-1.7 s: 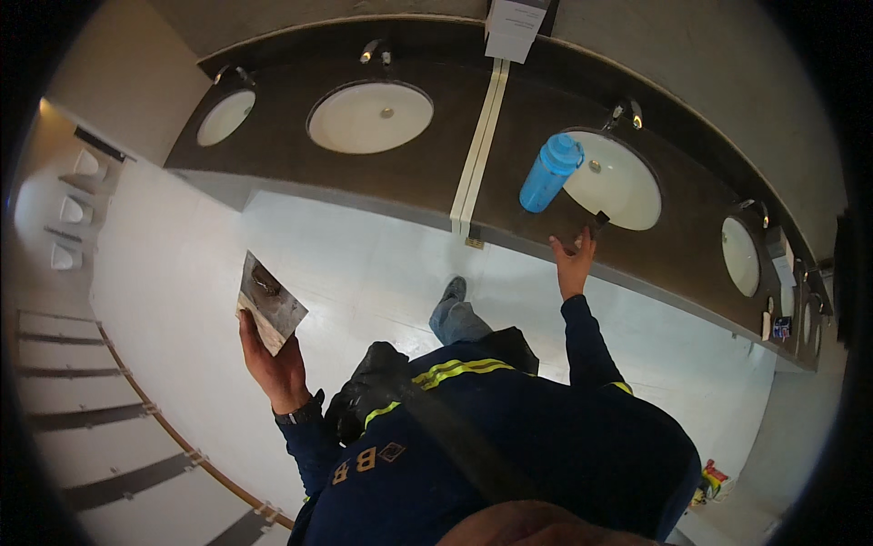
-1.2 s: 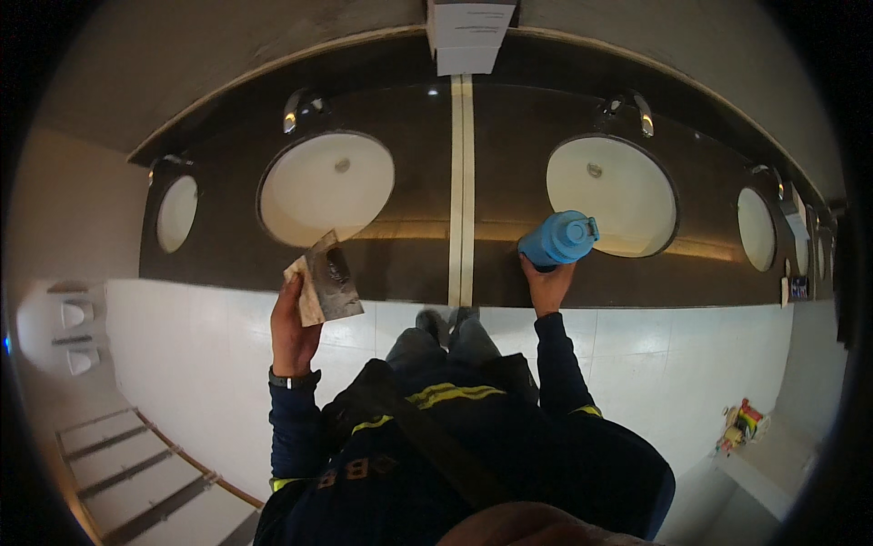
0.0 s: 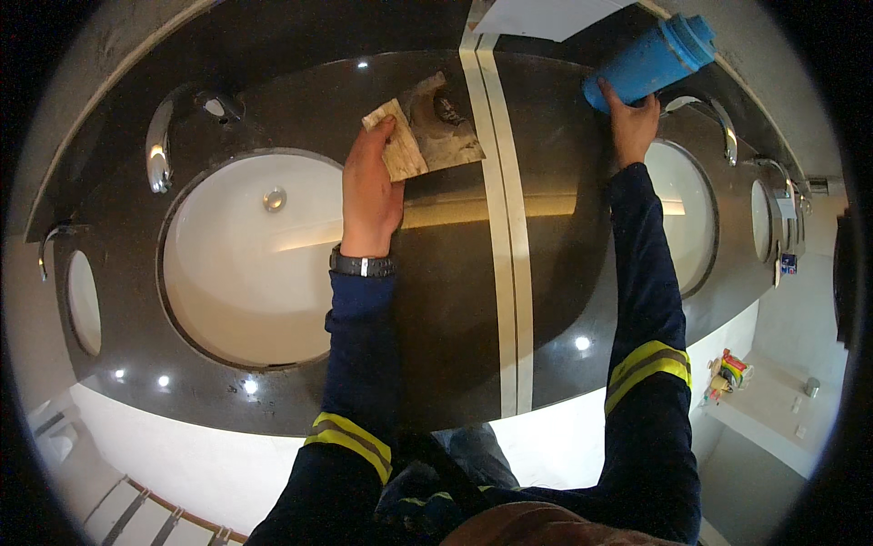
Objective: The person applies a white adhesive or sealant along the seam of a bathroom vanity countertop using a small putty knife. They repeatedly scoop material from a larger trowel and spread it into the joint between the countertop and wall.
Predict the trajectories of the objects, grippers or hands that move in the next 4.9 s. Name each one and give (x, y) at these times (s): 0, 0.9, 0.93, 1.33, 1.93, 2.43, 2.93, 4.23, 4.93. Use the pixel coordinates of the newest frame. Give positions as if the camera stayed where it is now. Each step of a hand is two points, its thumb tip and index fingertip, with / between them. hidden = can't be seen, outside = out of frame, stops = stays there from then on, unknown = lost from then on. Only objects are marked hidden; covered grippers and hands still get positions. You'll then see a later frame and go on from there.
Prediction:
wide trowel with wooden grip: (426, 128) (411, 143) (411, 143) (417, 140) (404, 127) (406, 126) (412, 128) (416, 131) (425, 136)
small putty knife: hidden (515, 119) (511, 118) (508, 113) (533, 70) (530, 59) (526, 58) (541, 79) (500, 111)
left hand: (381, 132)/(388, 117) (368, 128)/(379, 118) (370, 127)/(381, 118) (381, 120)/(393, 113) (360, 118)/(370, 108) (365, 119)/(373, 109) (372, 118)/(382, 109) (377, 118)/(384, 109) (392, 116)/(404, 109)
right hand: (600, 84)/(636, 87) (538, 141)/(522, 112) (535, 141)/(521, 111) (528, 133)/(505, 95) (549, 81)/(535, 62) (544, 58)/(540, 46) (539, 54)/(532, 46) (554, 75)/(550, 66) (519, 103)/(514, 91)

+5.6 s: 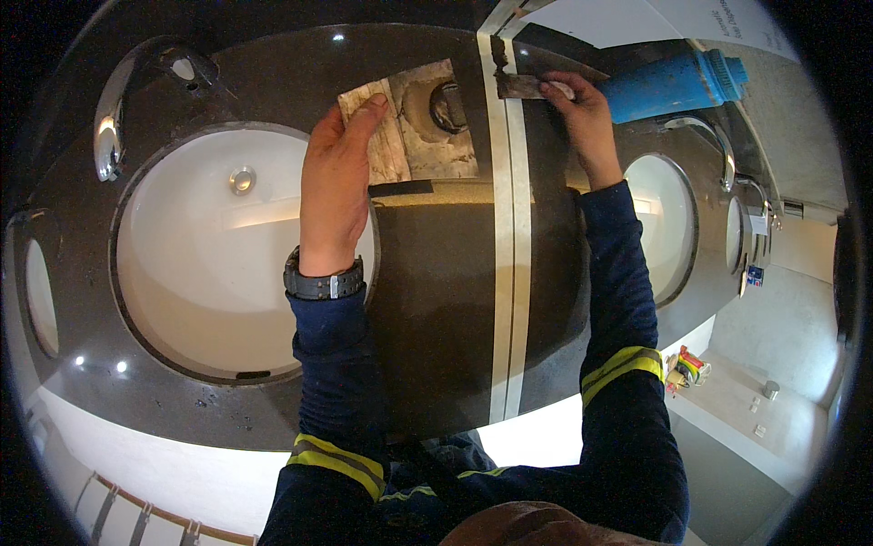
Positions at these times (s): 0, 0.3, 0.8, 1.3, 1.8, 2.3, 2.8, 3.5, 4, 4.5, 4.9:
wide trowel with wooden grip: (411, 124) (412, 124) (415, 125) (414, 123) (414, 123) (430, 139) (424, 132) stops
small putty knife: (532, 87) (541, 95) (533, 123) (533, 147) (548, 167) (538, 135) (544, 145) (540, 63) (525, 42) (522, 37) (512, 35)
left hand: (371, 103)/(382, 93) (375, 104)/(381, 90) (375, 102)/(387, 93) (372, 111)/(386, 85) (374, 101)/(383, 90) (402, 106)/(412, 103) (393, 102)/(405, 96) (390, 101)/(403, 95) (383, 99)/(396, 92) (386, 97)/(403, 93) (387, 99)/(404, 97)
right hand: (545, 86)/(543, 77) (553, 95)/(551, 87) (545, 121)/(544, 111) (543, 146)/(544, 136) (557, 164)/(560, 154) (549, 135)/(551, 116) (557, 146)/(556, 133) (542, 77)/(547, 62) (518, 45)/(530, 36) (533, 50)/(528, 33) (529, 44)/(525, 33)

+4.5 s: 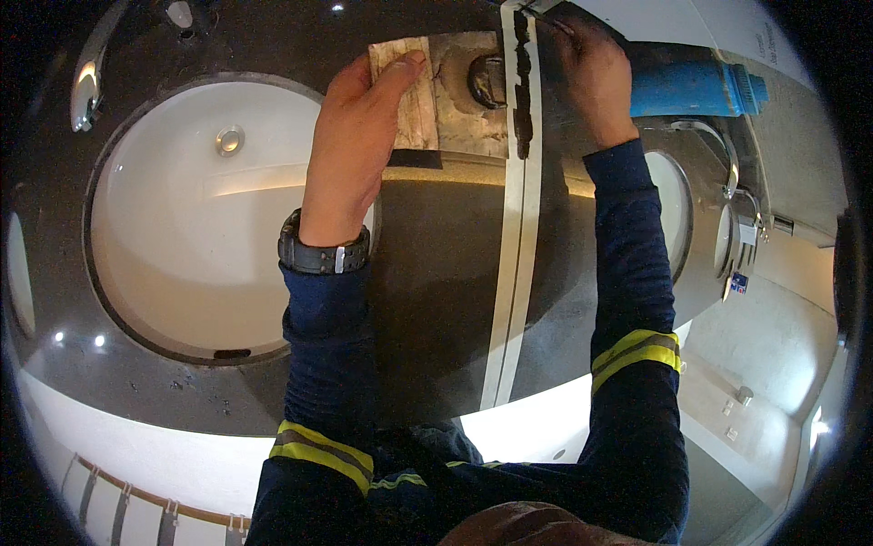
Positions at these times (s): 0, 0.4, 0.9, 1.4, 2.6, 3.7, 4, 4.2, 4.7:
wide trowel with wooden grip: (441, 94) (443, 96) (446, 93) (448, 97) (447, 101) (451, 105) (450, 107) (447, 109) (447, 115)
small putty knife: (548, 19) (539, 15) hidden hidden (545, 151) (560, 186) (550, 182) (552, 201) (541, 232)
right hand: (559, 33)/(555, 16) (556, 27)/(553, 16) (552, 24)/(546, 15) (554, 32)/(552, 31) (561, 169)/(552, 147) (586, 192)/(572, 176) (578, 188)/(565, 172) (579, 206)/(564, 187) (573, 241)/(561, 225)

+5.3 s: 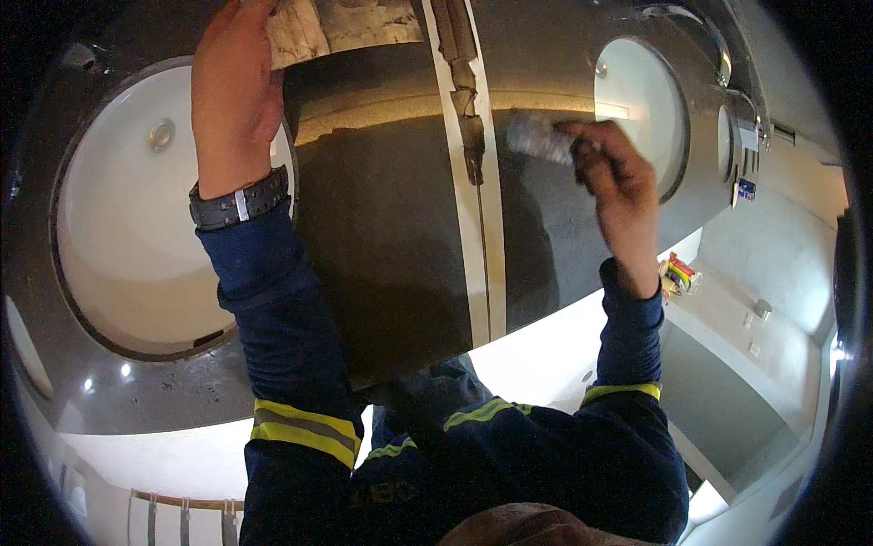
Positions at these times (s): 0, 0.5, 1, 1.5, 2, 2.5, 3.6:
small putty knife: (544, 139) (490, 26) (495, 97) (502, 190) (547, 224) (523, 199) (525, 192)
right hand: (570, 160)/(559, 128) (507, 38)/(491, 17) (521, 117)/(496, 92) (524, 214)/(503, 184) (549, 256)/(548, 214) (543, 228)/(538, 208) (531, 198)/(544, 188)

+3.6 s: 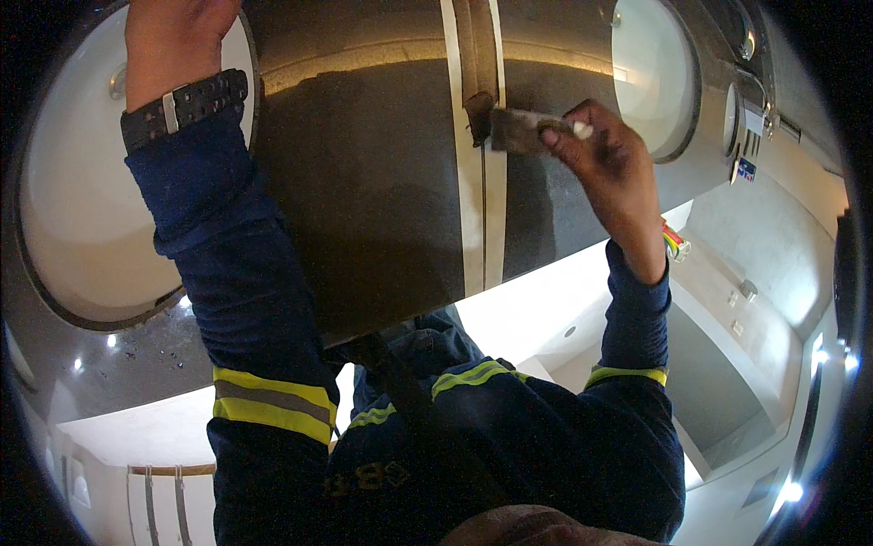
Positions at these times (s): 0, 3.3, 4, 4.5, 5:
small putty knife: (535, 132) (482, 236) (499, 236) (514, 251) (485, 257)
right hand: (542, 139)/(556, 130) (494, 239)/(490, 214) (515, 240)/(523, 231) (529, 272)/(535, 245) (492, 279)/(498, 259)

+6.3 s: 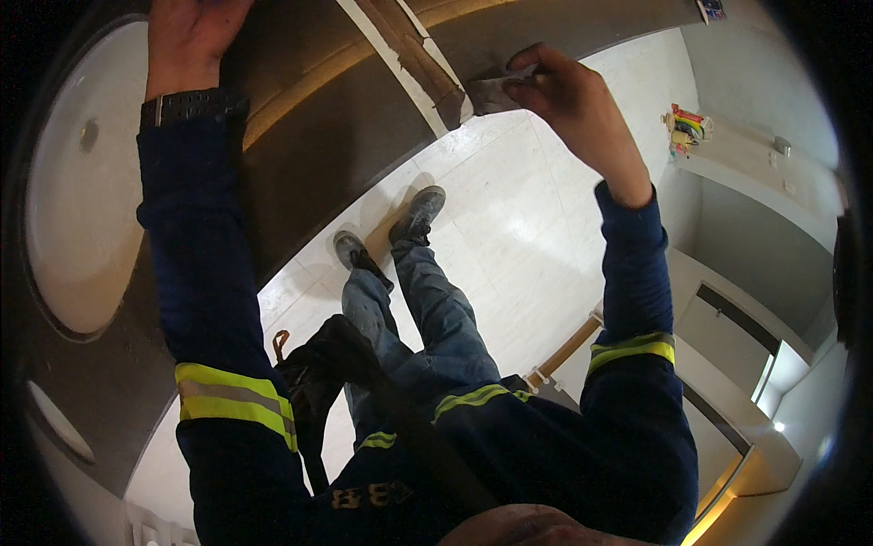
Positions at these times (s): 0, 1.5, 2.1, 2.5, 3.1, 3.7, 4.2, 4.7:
wide trowel with wooden grip: hidden outside (185, 35) outside outside (484, 7) outside outside
small putty knife: (499, 93) (516, 143) (608, 218) (690, 271) (665, 247) (587, 208) (568, 182) (585, 214)
left hand: outside outside (101, 88)/outside unknown
right hand: (518, 92)/(509, 74) (510, 172)/(518, 134) (603, 234)/(623, 198) (680, 298)/(684, 244) (655, 268)/(663, 224) (559, 218)/(603, 209) (532, 197)/(584, 190) (556, 218)/(604, 217)

